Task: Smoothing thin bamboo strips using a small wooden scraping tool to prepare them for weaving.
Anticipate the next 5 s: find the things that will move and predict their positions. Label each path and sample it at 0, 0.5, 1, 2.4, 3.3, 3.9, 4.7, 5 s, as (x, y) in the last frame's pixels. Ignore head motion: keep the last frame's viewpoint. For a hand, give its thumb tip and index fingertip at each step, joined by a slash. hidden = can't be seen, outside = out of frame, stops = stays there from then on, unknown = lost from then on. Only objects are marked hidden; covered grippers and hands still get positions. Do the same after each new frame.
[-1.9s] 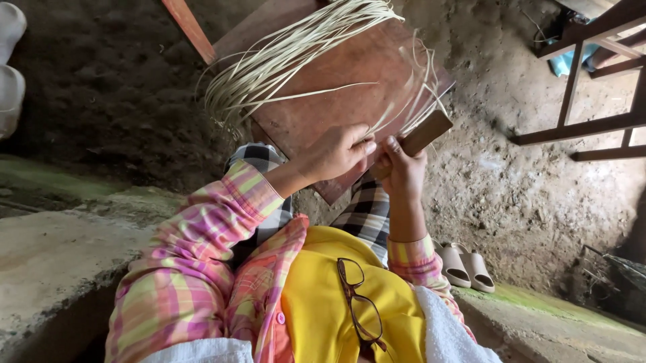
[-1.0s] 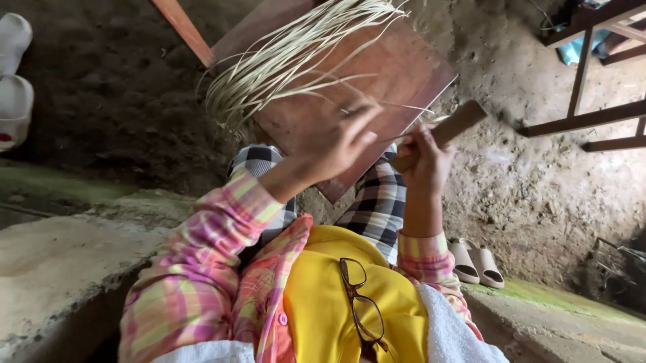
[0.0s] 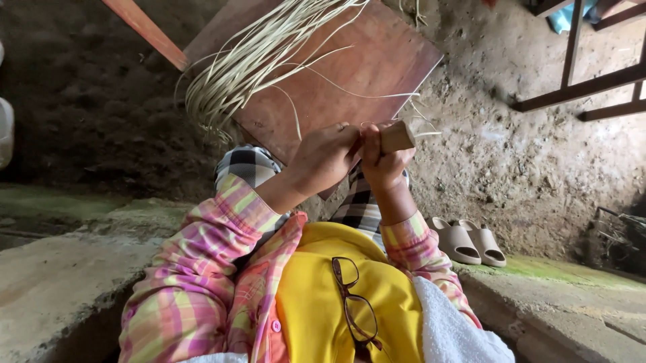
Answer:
flat wooden scraping tool: (394, 138) (492, 104) (443, 103) (388, 101) (377, 86) (393, 76) (381, 168) (464, 104)
thin pale bamboo strip: (358, 141) (336, 159) (356, 139) (338, 129) (240, 116) (317, 158) (326, 158) (341, 173)
left hand: (358, 139)/(353, 143) (329, 162)/(321, 169) (344, 139)/(342, 139) (332, 141)/(327, 147) (336, 129)/(331, 96) (318, 158)/(315, 172) (349, 151)/(348, 158) (333, 176)/(329, 190)
right hand: (373, 123)/(362, 135) (481, 93)/(471, 97) (437, 96)/(413, 106) (376, 100)/(371, 111) (364, 85)/(375, 104) (377, 77)/(385, 96) (362, 149)/(346, 143) (458, 99)/(426, 101)

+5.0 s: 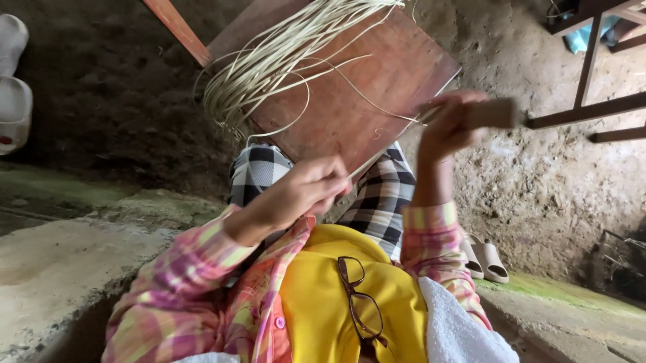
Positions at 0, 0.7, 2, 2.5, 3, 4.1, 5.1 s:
flat wooden scraping tool: (474, 114) (401, 167) (429, 86) (367, 110) (413, 83) (462, 126) (330, 99)
thin pale bamboo strip: (351, 175) (346, 160) (295, 150) (342, 159) (337, 184) (344, 217) (307, 210)
left hand: (344, 178)/(340, 191) (365, 163)/(360, 169) (270, 172)/(273, 166) (343, 160)/(328, 169) (332, 187)/(321, 198) (338, 223)/(340, 231) (265, 71)/(271, 67)
right hand: (469, 108)/(437, 110) (379, 147)/(369, 143) (413, 86)/(411, 105) (354, 112)/(368, 134) (399, 90)/(405, 107) (455, 110)/(431, 123) (315, 104)/(313, 98)

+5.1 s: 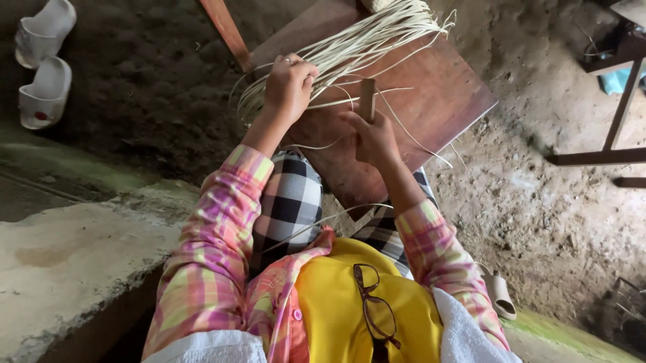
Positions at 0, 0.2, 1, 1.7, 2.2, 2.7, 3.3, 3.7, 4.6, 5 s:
flat wooden scraping tool: (365, 113) (368, 106) (435, 110) (610, 166) (542, 158) (461, 149) (443, 143) (442, 145) (421, 146) (399, 149)
few thin pale bamboo strips: (333, 102) (329, 102) (395, 109) (401, 95) (407, 101) (411, 120) (418, 132) (412, 142) (401, 133) (400, 127)
left hand: (307, 80)/(314, 77) (305, 80)/(311, 77) (380, 97)/(375, 112) (378, 72)/(374, 86) (391, 102)/(398, 91) (397, 128)/(403, 124) (394, 140)/(413, 130) (396, 151)/(403, 148) (391, 147)/(392, 143) (387, 142)/(387, 139)
right hand: (350, 116)/(348, 111) (350, 109)/(349, 103) (413, 126)/(416, 114) (563, 145)/(575, 169) (488, 193)/(496, 170) (430, 150)/(428, 151) (427, 134)/(423, 134) (427, 135)/(422, 132) (402, 142)/(402, 148) (407, 148)/(398, 132)

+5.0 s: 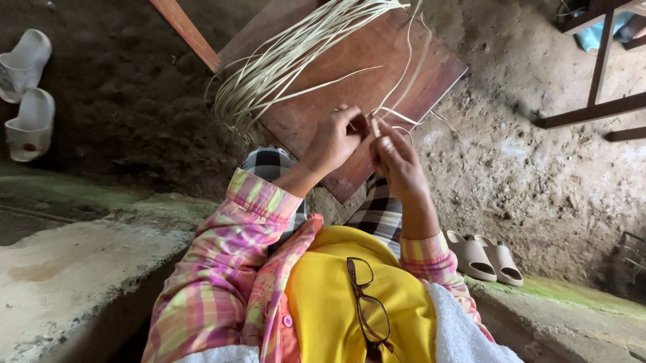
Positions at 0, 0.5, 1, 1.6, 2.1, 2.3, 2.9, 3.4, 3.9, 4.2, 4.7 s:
flat wooden scraping tool: (378, 139) (385, 147) (377, 148) (418, 136) (375, 147) (373, 146) (433, 131) (389, 119) (401, 132) (394, 125) (407, 125)
few thin pale bamboo strips: (376, 116) (374, 123) (375, 125) (377, 129) (374, 119) (374, 121) (377, 130) (377, 124) (377, 124) (376, 138) (378, 126)
left hand: (365, 133)/(364, 130) (365, 138)/(363, 135) (367, 134)/(363, 134) (367, 139)/(361, 140) (365, 135)/(363, 134) (363, 136)/(360, 141) (362, 136)/(359, 138) (372, 138)/(372, 137) (377, 141)/(374, 144) (372, 142)/(370, 145) (373, 141)/(371, 149)
right hand: (386, 137)/(375, 121) (388, 146)/(378, 121) (380, 150)/(377, 125) (421, 131)/(413, 116) (381, 149)/(374, 125) (379, 147)/(378, 126) (421, 124)/(405, 132) (377, 116)/(383, 123) (383, 119)/(390, 131) (380, 119)/(390, 136) (386, 116)/(390, 139)

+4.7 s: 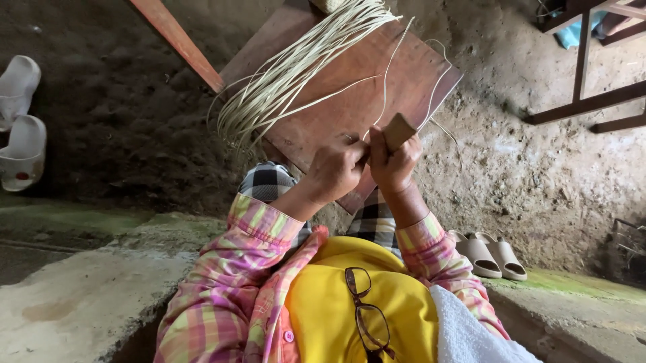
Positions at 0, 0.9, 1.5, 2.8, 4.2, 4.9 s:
flat wooden scraping tool: (396, 134) (568, 86) (389, 121) (377, 122) (490, 101) (400, 107)
few thin pale bamboo strips: (367, 136) (367, 134) (370, 142) (368, 130) (356, 162) (354, 163)
left hand: (365, 151)/(363, 159) (357, 145)/(362, 141) (367, 147)/(365, 153) (370, 170)/(363, 177) (339, 174)/(339, 180) (333, 175)/(337, 184)
right hand: (375, 126)/(381, 148) (561, 71)/(558, 72) (374, 125)/(370, 137) (367, 139)/(376, 151) (472, 105)/(459, 112) (386, 122)/(391, 135)

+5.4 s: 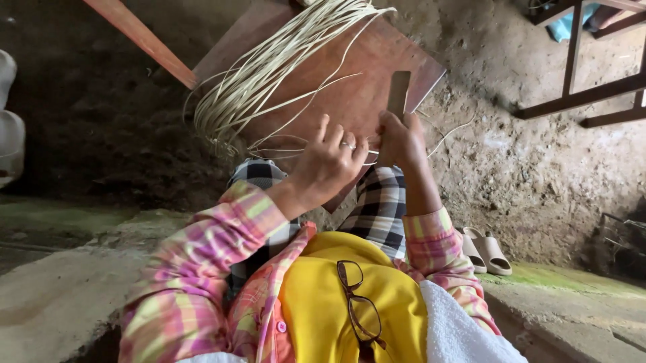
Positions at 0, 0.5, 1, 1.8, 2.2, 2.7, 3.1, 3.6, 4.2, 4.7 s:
flat wooden scraping tool: (395, 116) (421, 113) (504, 70) (428, 92) (458, 99) (386, 103) (452, 108) (387, 115) (393, 86) (382, 88)
few thin pale bamboo strips: (368, 153) (379, 155) (365, 158) (358, 153) (343, 157) (346, 156) (346, 150) (352, 150) (368, 146) (351, 143)
left hand: (351, 141)/(359, 137) (374, 147)/(372, 130) (359, 142)/(358, 143) (344, 164)/(337, 170) (320, 163)/(325, 165) (329, 168)/(336, 167) (320, 156)/(319, 165) (333, 158)/(339, 158) (369, 152)/(360, 128) (344, 149)/(330, 159)
right hand: (382, 115)/(380, 130) (408, 110)/(408, 119) (483, 78)/(474, 88) (410, 95)/(411, 102) (441, 107)/(427, 122) (368, 135)/(384, 134) (431, 115)/(416, 116) (378, 121)/(369, 130) (385, 92)/(394, 112) (368, 97)/(379, 112)

